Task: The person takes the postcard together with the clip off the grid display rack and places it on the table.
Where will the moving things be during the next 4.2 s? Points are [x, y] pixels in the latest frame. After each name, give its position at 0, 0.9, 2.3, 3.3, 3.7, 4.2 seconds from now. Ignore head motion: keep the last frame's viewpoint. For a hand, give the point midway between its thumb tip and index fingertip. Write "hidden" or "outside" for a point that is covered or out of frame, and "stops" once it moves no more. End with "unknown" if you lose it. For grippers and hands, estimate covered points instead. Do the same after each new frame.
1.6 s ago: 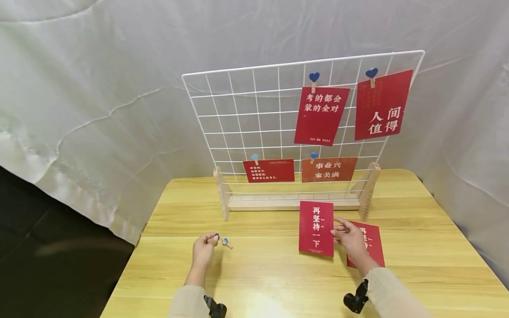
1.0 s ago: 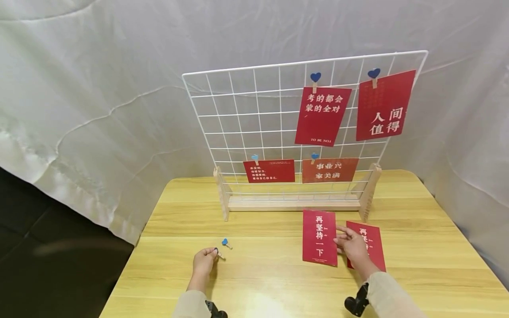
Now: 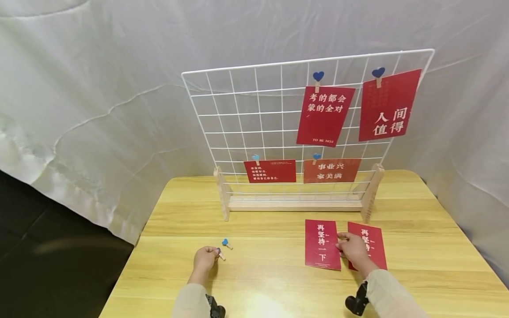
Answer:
left hand: [220, 251] [213, 248] [242, 195] [273, 139] [289, 113] [305, 88]
right hand: [340, 239] [341, 240] [334, 195] [338, 149] [347, 131] [347, 118]

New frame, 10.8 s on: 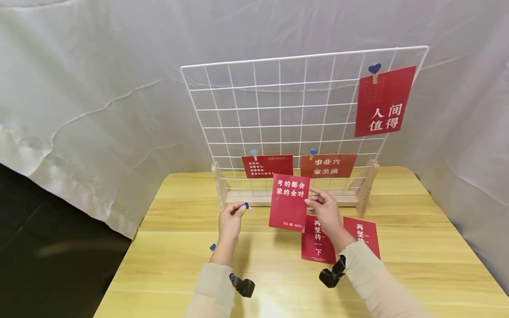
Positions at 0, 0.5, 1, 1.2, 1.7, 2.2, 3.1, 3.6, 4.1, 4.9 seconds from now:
red postcard reading 考的都会 蒙的全对: [289, 203] [286, 215] [283, 224] [284, 224] [284, 229] [282, 233] [283, 241] stops
dark blue heart clip: [247, 207] [241, 225] [234, 233] [231, 239] [222, 250] [219, 255] [210, 259] stops
left hand: [247, 205] [242, 222] [234, 231] [232, 237] [222, 248] [219, 253] [209, 259] [206, 257] [205, 257] [216, 229]
right hand: [308, 193] [304, 205] [300, 213] [301, 214] [301, 218] [297, 222] [298, 229] [298, 231] [299, 231] [305, 221]

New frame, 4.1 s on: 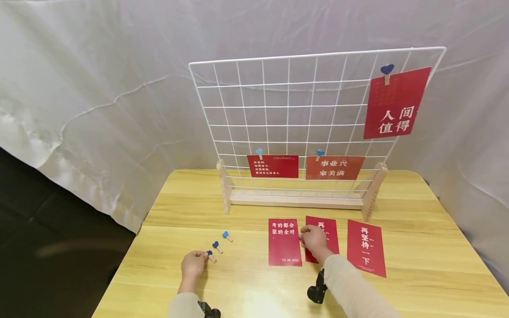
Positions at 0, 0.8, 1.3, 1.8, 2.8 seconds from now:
left hand: [207, 255] [219, 227] [242, 199] [273, 168] [340, 105]
right hand: [302, 231] [309, 222] [320, 204] [336, 185] [389, 133]

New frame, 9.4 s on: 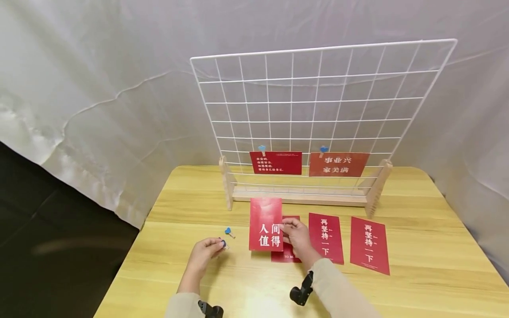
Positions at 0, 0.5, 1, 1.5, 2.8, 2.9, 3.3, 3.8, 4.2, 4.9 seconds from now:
red postcard reading 人间值得: [266, 224] [256, 232] [252, 238] stops
dark blue heart clip: [224, 245] [225, 257] [222, 266] stops
left hand: [225, 242] [225, 256] [223, 265] [220, 265] [222, 237] [224, 234] [238, 216] [251, 191] [258, 174] [262, 151]
right hand: [282, 223] [271, 230] [265, 235] [268, 237] [275, 230] [276, 228] [282, 218] [295, 195] [302, 178] [305, 167]

